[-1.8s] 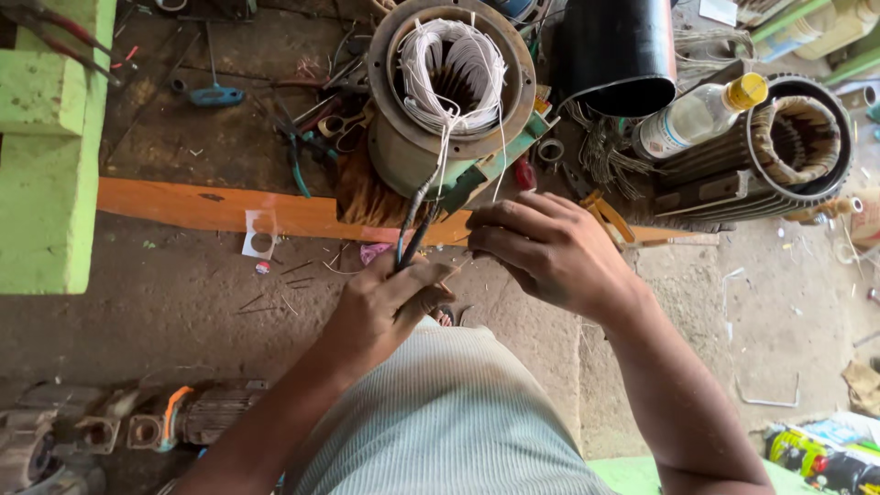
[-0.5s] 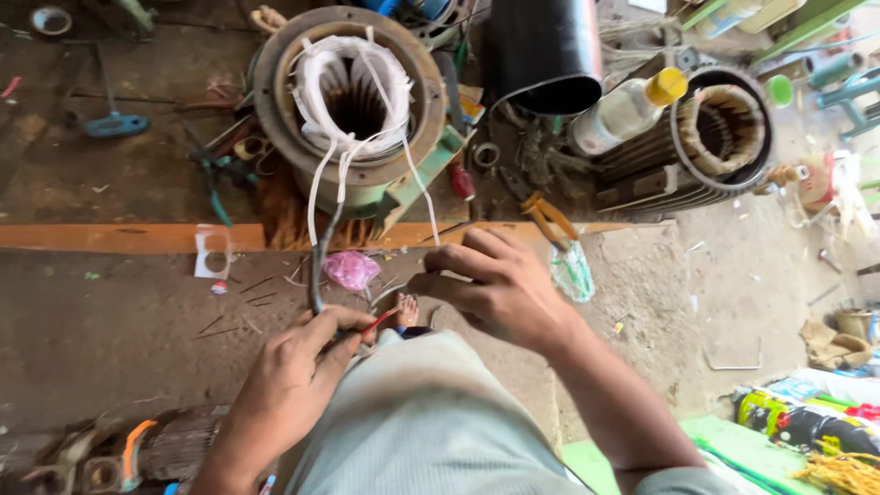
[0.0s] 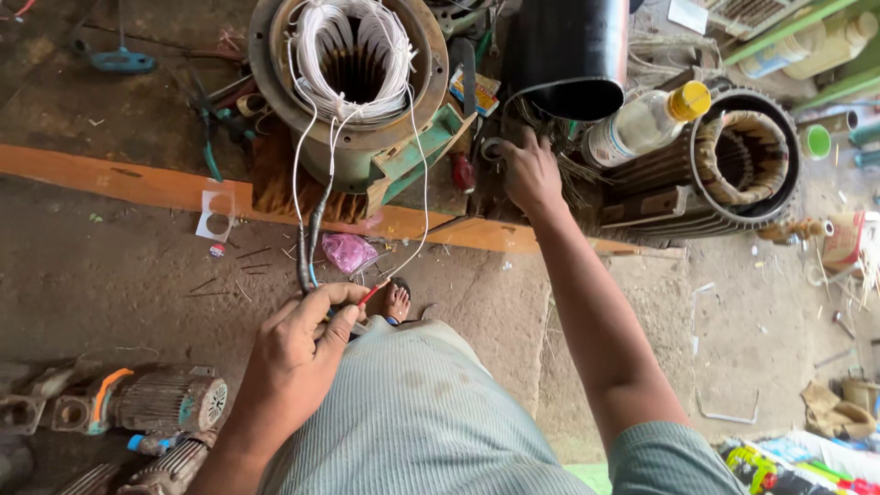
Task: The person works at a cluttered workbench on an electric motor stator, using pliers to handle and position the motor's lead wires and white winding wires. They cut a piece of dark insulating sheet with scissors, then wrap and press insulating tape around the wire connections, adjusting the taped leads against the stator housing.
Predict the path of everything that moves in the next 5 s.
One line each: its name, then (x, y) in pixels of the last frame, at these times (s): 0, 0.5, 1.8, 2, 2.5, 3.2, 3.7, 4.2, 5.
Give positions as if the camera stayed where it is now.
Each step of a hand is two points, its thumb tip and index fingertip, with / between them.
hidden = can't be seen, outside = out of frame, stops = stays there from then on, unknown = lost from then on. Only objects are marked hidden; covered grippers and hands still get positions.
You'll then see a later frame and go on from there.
black electrical tape roll: (492, 148) (455, 268) (354, 327) (362, 323) (379, 295) (351, 286) (336, 310) (344, 267) (339, 280)
bunch of motor lead wires: (308, 254) (319, 254) (288, 248) (279, 246) (291, 234) (260, 232) (253, 234) (263, 228) (260, 224)
left hand: (353, 313)/(354, 293) (346, 318)/(361, 306) (308, 332)/(299, 316) (296, 328)/(295, 307) (297, 303)/(309, 269) (288, 307)/(297, 270) (287, 307)/(293, 286) (288, 298)/(290, 282) (278, 300)/(286, 278)
right hand: (508, 153)/(483, 126) (474, 297)/(462, 288) (326, 352)/(348, 309) (336, 347)/(370, 305) (395, 305)/(372, 292) (322, 315)/(330, 306) (310, 341)/(307, 334) (338, 303)/(351, 271) (340, 297)/(350, 296)

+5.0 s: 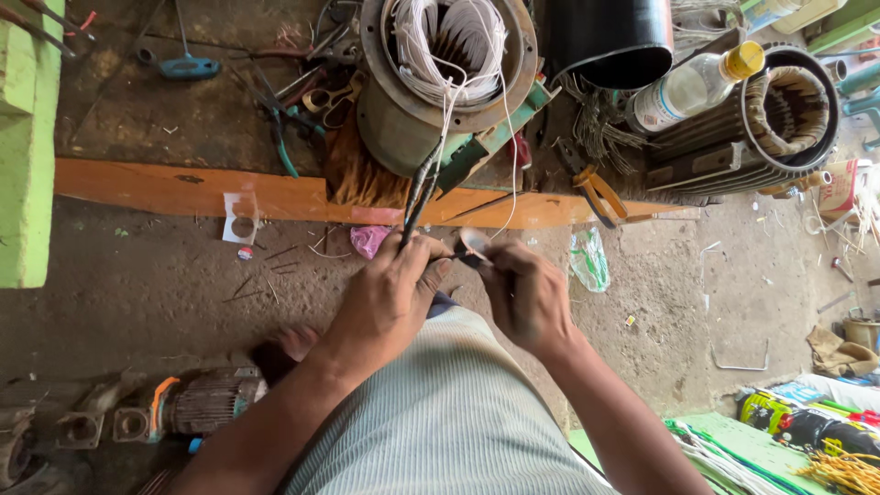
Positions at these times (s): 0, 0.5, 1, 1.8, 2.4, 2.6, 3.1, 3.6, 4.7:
black electrical tape roll: (472, 249) (451, 229) (447, 219) (458, 228) (496, 251) (503, 220) (516, 162) (528, 151) hidden
bunch of motor lead wires: (417, 199) (418, 198) (410, 198) (427, 199) (441, 195) (429, 192) (427, 208) (430, 196) (407, 186)
curled dark insulating sheet: (609, 39) (609, 39) (609, 39) (609, 39) (609, 39) (609, 39) (609, 39) (609, 39) outside
left hand: (440, 268)/(443, 248) (452, 256)/(438, 255) (450, 262)/(437, 259) (463, 249)/(447, 248) (483, 240)/(482, 227) (456, 226)/(463, 221) (463, 241)/(460, 232) (456, 227)/(450, 216) (270, 190)/(287, 125)
right hand: (484, 262)/(500, 260) (477, 262)/(493, 259) (505, 258)/(509, 240) (471, 266)/(468, 243) (496, 267)/(488, 246) (545, 270)/(547, 275) (509, 161)/(519, 124) (631, 53)/(632, 47) (527, 28)/outside

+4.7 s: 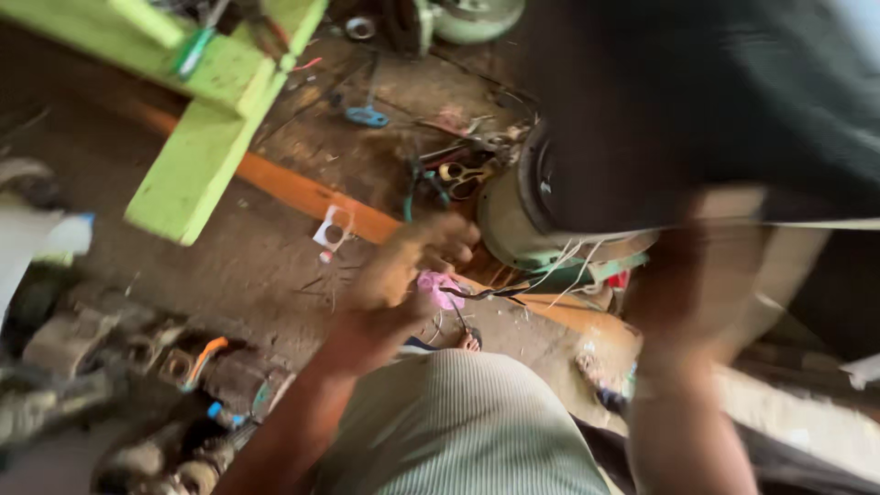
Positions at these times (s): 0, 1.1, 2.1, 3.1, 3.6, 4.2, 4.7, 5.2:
curled dark insulating sheet: (701, 110) hidden (399, 48) (387, 43) (394, 48) (379, 38) (385, 28) (395, 45)
large brass-handled scissors: (463, 173) (460, 165) (414, 244) (398, 191) (398, 189) (392, 185) (394, 168) (397, 179)
narrow dark insulating strip: hidden hidden hidden hidden hidden hidden (320, 117) (357, 157)
right hand: (679, 223)/(689, 199) (422, 118)/(442, 121) (368, 254)/(390, 269) (342, 182)/(351, 207) (342, 184)/(348, 199) (336, 179)/(348, 205) (346, 159)/(358, 182) (346, 164)/(352, 175)

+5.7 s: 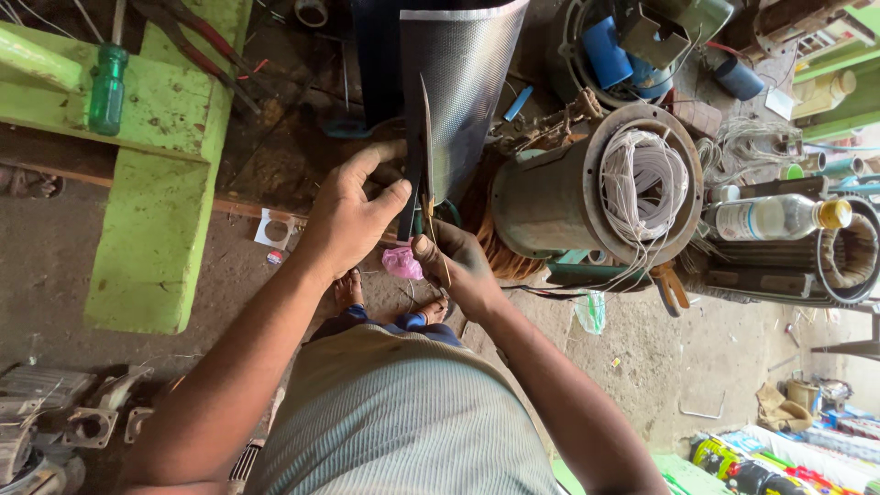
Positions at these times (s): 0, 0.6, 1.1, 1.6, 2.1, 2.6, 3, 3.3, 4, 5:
curled dark insulating sheet: (447, 89) (433, 63) (435, 61) (401, 76) (416, 142) outside (301, 83) (336, 145) stops
large brass-handled scissors: (428, 206) (465, 227) (436, 138) (386, 171) (479, 194) (495, 180) (493, 197) stops
narrow dark insulating strip: (408, 213) (363, 134) (349, 178) hidden hidden hidden hidden (503, 272) (677, 338) (653, 367)
left hand: (410, 179)/(413, 141) (365, 109)/(361, 123) (351, 117)/(316, 103) (287, 108)/(270, 79) (498, 122)/(494, 105) (289, 2)/outside (383, 147)/(329, 116) (501, 275)/(517, 268) (655, 365)/(644, 356) (653, 370)/(648, 371)
right hand: (409, 233)/(400, 235) (464, 278)/(493, 266) (450, 171)/(470, 136) (425, 200)/(426, 192) (489, 200)/(478, 216) (477, 187)/(487, 173) (476, 235)/(484, 204) (550, 325)/(537, 303) (668, 368)/(671, 361) (659, 374)/(660, 361)

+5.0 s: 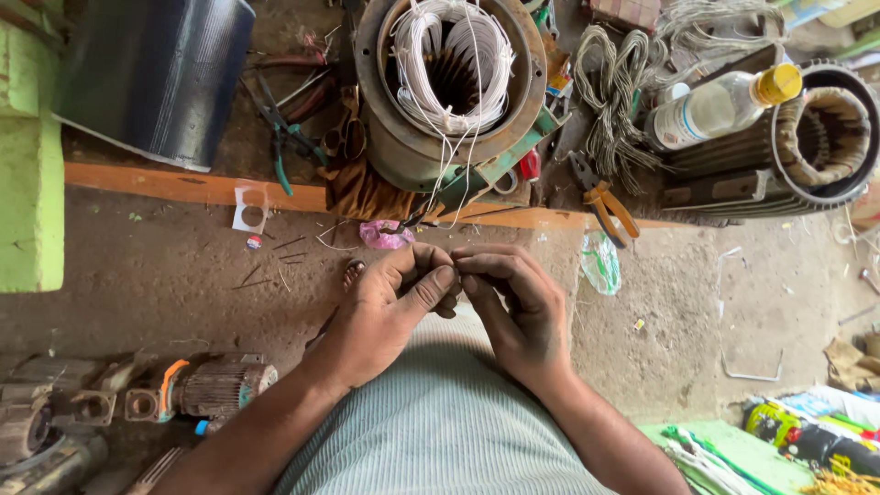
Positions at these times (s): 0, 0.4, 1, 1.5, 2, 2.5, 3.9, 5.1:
bunch of motor lead wires: (413, 220) (413, 220) (413, 220) (413, 220) (413, 220) (413, 220) (413, 220) (429, 239)
narrow dark insulating strip: (455, 272) (422, 271) (389, 279) (404, 299) (423, 292) (488, 286) (515, 272) (545, 291)
left hand: (446, 273)/(456, 279) (411, 271)/(421, 272) (387, 292)/(378, 270) (368, 294)/(367, 298) (419, 311)/(412, 295) (481, 295)/(472, 280) (518, 306)/(509, 292) (448, 312)/(443, 315)
right hand: (469, 282)/(463, 264) (437, 286)/(427, 263) (407, 295)/(405, 275) (457, 307)/(455, 302) (428, 310)/(437, 290) (497, 285)/(497, 277) (538, 300)/(530, 277) (570, 278)/(560, 272)

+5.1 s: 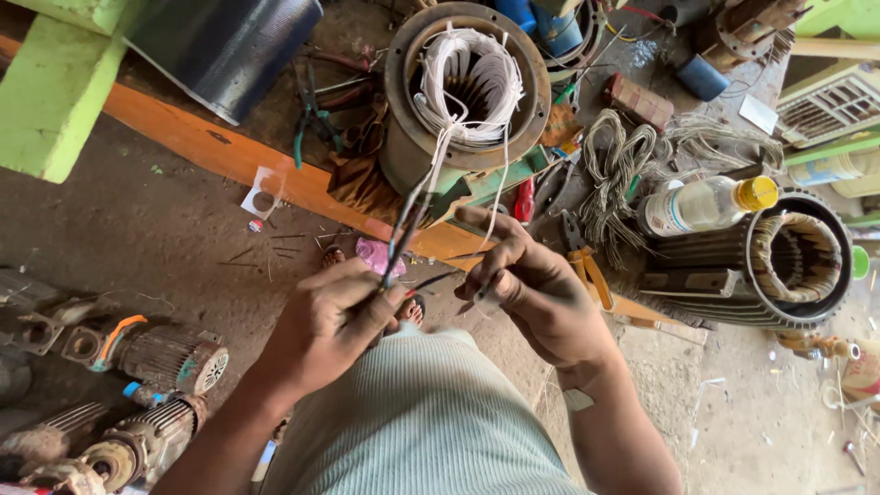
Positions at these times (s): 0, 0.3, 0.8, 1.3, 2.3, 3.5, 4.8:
bunch of motor lead wires: (403, 237) (367, 216) (404, 227) (409, 233) (424, 232) (418, 236) (413, 233)
narrow dark insulating strip: (484, 292) (567, 306) (556, 327) (485, 329) (494, 388) (473, 295) (457, 306)
left hand: (394, 297)/(391, 303) (385, 253)/(367, 181) (433, 311)/(444, 306) (444, 318)/(445, 277) (450, 327)/(449, 302) (440, 328)/(440, 307) (435, 326)/(437, 303)
right hand: (509, 284)/(502, 278) (596, 255)/(591, 238) (569, 279)/(558, 277) (470, 295)/(469, 297) (475, 310)/(484, 310) (479, 286)/(474, 274) (474, 302)/(472, 281)

